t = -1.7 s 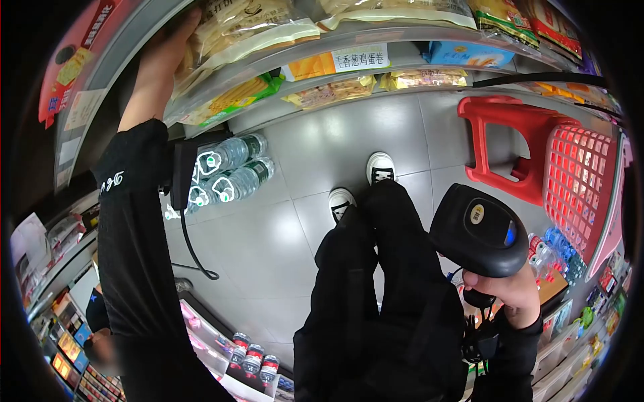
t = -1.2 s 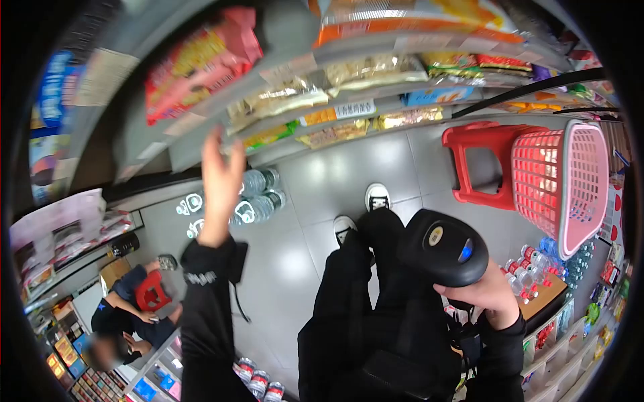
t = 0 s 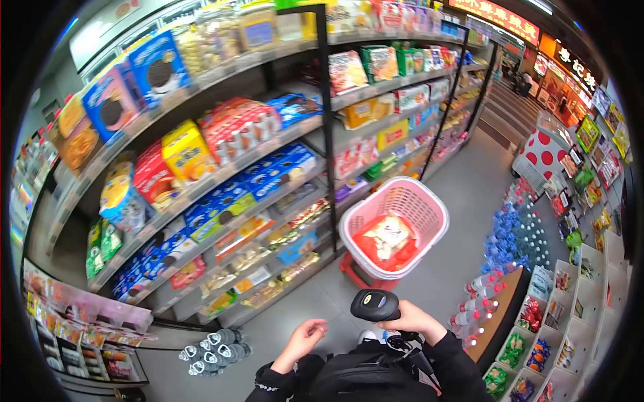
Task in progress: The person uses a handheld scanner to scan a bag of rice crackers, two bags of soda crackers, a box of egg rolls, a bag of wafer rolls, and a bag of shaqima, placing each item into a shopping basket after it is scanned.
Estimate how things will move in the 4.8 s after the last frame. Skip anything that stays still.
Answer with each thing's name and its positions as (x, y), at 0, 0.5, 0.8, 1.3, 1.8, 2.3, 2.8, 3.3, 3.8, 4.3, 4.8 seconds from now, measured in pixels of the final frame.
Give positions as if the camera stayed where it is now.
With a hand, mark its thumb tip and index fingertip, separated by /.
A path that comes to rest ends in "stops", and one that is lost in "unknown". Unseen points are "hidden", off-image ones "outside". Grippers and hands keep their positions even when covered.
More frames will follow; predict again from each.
black handheld barcode scanner: (374, 305) (438, 279) (431, 257) (433, 232) (451, 214) (462, 217) (460, 218) (454, 221) (453, 212) (450, 201) (441, 210)
Soda Emperor cracker bag: (389, 235) (389, 235) (389, 235) (389, 235) (389, 235) (393, 235) (394, 232) (399, 232) (408, 205) (374, 218) (371, 189)
left hand: (322, 329)/(325, 321) (395, 294)/(397, 290) (386, 261)/(388, 258) (384, 239)/(386, 237) (386, 229)/(384, 231) (386, 226)/(376, 222) (392, 226)/(378, 221) (403, 230)/(391, 225) (403, 209)/(393, 201) (362, 200)/(378, 199) (377, 175)/(398, 176)
right hand: (380, 326)/(377, 319) (440, 297)/(438, 293) (433, 273)/(432, 271) (435, 246)/(433, 237) (456, 222)/(452, 217) (466, 223)/(462, 219) (463, 223)/(460, 219) (457, 228)/(454, 224) (456, 222)/(452, 212) (455, 217)/(446, 199) (446, 221)/(438, 216)

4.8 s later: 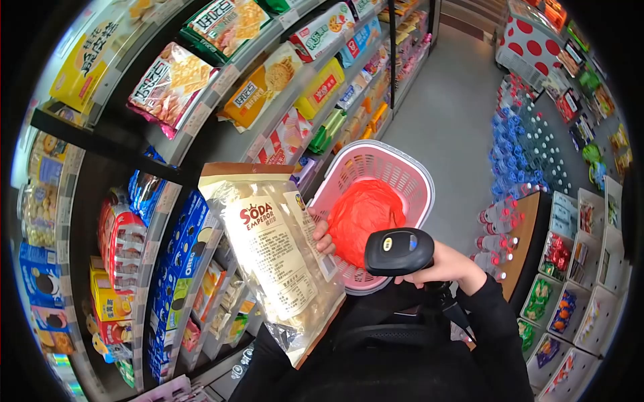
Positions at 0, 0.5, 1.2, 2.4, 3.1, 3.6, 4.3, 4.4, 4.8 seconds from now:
black handheld barcode scanner: (399, 251) (378, 271) (360, 289) (449, 275) (332, 371) outside (213, 386) (211, 382) (209, 373)
Soda Emperor cracker bag: (276, 256) (274, 262) (272, 267) (394, 304) (304, 380) outside (224, 382) (219, 381) (212, 376)
left hand: (281, 224)/(316, 207) (278, 236)/(309, 218) (266, 249)/(291, 238) (366, 317)/(365, 293) (289, 397)/(287, 378) outside (217, 390)/(223, 383) (212, 387)/(217, 381) (207, 383)/(212, 377)
right hand: (406, 278)/(396, 258) (385, 299)/(374, 278) (367, 321)/(353, 285) (461, 302)/(442, 279) (353, 389)/(337, 377) outside (216, 392)/(220, 386) (213, 387)/(217, 381) (211, 377)/(217, 374)

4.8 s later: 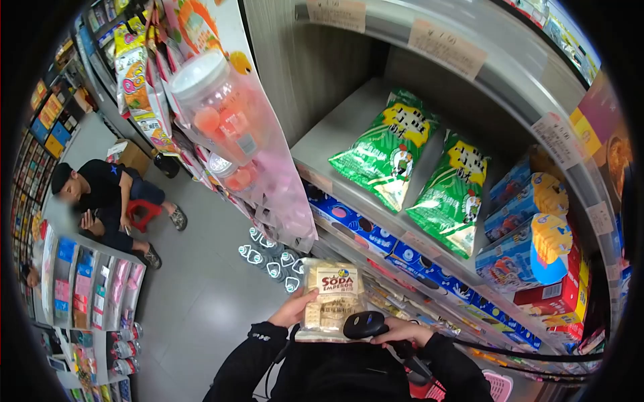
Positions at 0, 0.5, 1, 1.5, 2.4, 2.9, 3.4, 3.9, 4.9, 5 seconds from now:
black handheld barcode scanner: (364, 325) (354, 305) (353, 293) (350, 275) (351, 267) (347, 285) (374, 353) (379, 380) (383, 395) (380, 389)
Soda Emperor cracker bag: (332, 299) (329, 280) (330, 275) (325, 260) (327, 253) (334, 248) stops
left hand: (317, 291)/(320, 289) (317, 265)/(314, 265) (311, 265)/(317, 267) (305, 258)/(306, 254) (313, 252)/(311, 242) (311, 273)/(315, 262) (290, 304)/(297, 301) (301, 320)/(307, 316) (338, 329)/(340, 325) (334, 313)/(335, 305)
right hand: (372, 342)/(370, 340) (352, 322)/(354, 321) (351, 309)/(353, 304) (347, 291)/(351, 287) (344, 270)/(349, 279) (348, 300)/(352, 293) (371, 374)/(375, 364) (373, 399)/(379, 387) outside/(384, 399) (376, 399)/(384, 391)

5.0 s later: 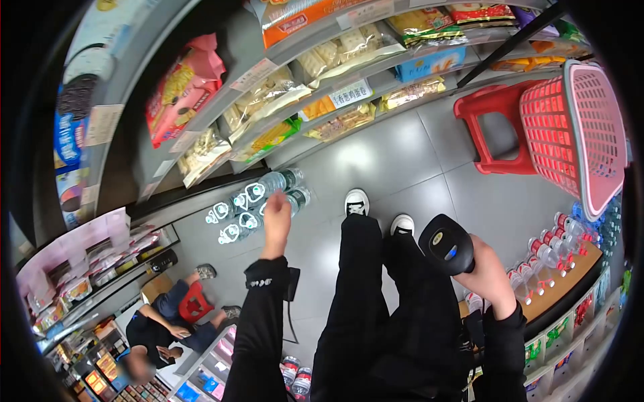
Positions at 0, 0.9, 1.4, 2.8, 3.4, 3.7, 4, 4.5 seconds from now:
black handheld barcode scanner: (447, 244) (421, 207) (424, 212) hidden hidden hidden hidden hidden
green egg roll pack: (268, 140) (281, 130) (269, 144) hidden hidden hidden hidden hidden
left hand: (288, 203)/(283, 192) (263, 149)/(250, 136) (264, 161)/(254, 142) outside unknown
right hand: (456, 269)/(458, 240) (424, 230)/(427, 208) (427, 236)/(428, 214) unknown

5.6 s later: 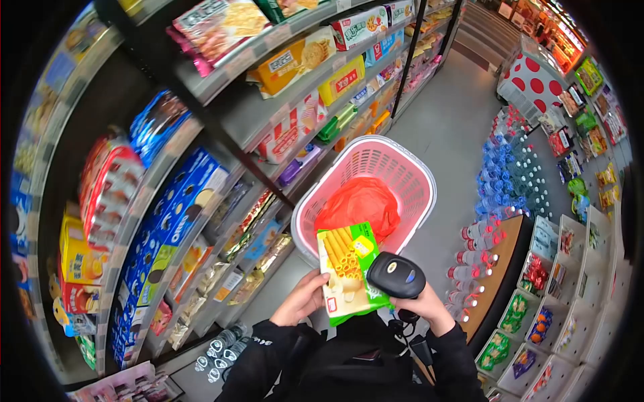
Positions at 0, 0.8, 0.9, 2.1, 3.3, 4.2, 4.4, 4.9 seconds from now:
black handheld barcode scanner: (395, 275) (443, 249) (442, 247) (290, 373) (205, 346) (220, 352) (226, 360) (244, 354)
green egg roll pack: (352, 271) (375, 195) (375, 200) (362, 211) stops
left hand: (327, 275)/(336, 269) (376, 204)/(366, 202) (376, 209)/(369, 203) (252, 375)/(256, 366) (213, 354)/(215, 349) (204, 358)/(207, 354) (201, 353)/(202, 348) (199, 331)/(197, 329)
right hand: (392, 304)/(392, 277) (438, 269)/(435, 251) (440, 269)/(431, 250) (308, 390)/(298, 377) (215, 358)/(212, 346) (224, 364)/(227, 361) (229, 371)/(232, 369) (245, 365)/(246, 362)

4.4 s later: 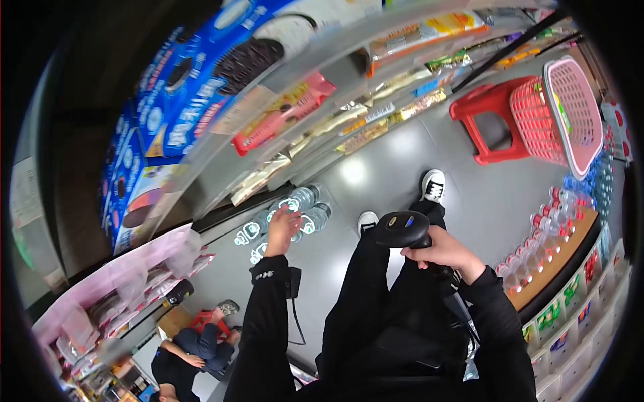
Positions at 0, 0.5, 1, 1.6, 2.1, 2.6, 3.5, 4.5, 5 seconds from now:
black handheld barcode scanner: (402, 229) (412, 223) (436, 203) (436, 202) (441, 204) (469, 248) (556, 373) hidden hidden
green egg roll pack: hidden hidden hidden (286, 160) (303, 175) (372, 253) (449, 240) hidden hidden
left hand: (289, 214)/(289, 206) (280, 179)/(274, 176) (265, 157)/(266, 157) (271, 160)/(282, 155) (289, 196)/(291, 193) (325, 288)/(327, 259) (397, 246)/(429, 233) unknown
right hand: (409, 254)/(407, 249) (417, 244)/(410, 239) (439, 223)/(432, 206) (439, 220)/(433, 204) (445, 228)/(438, 217) (468, 286)/(465, 265) (525, 396)/(573, 356) unknown

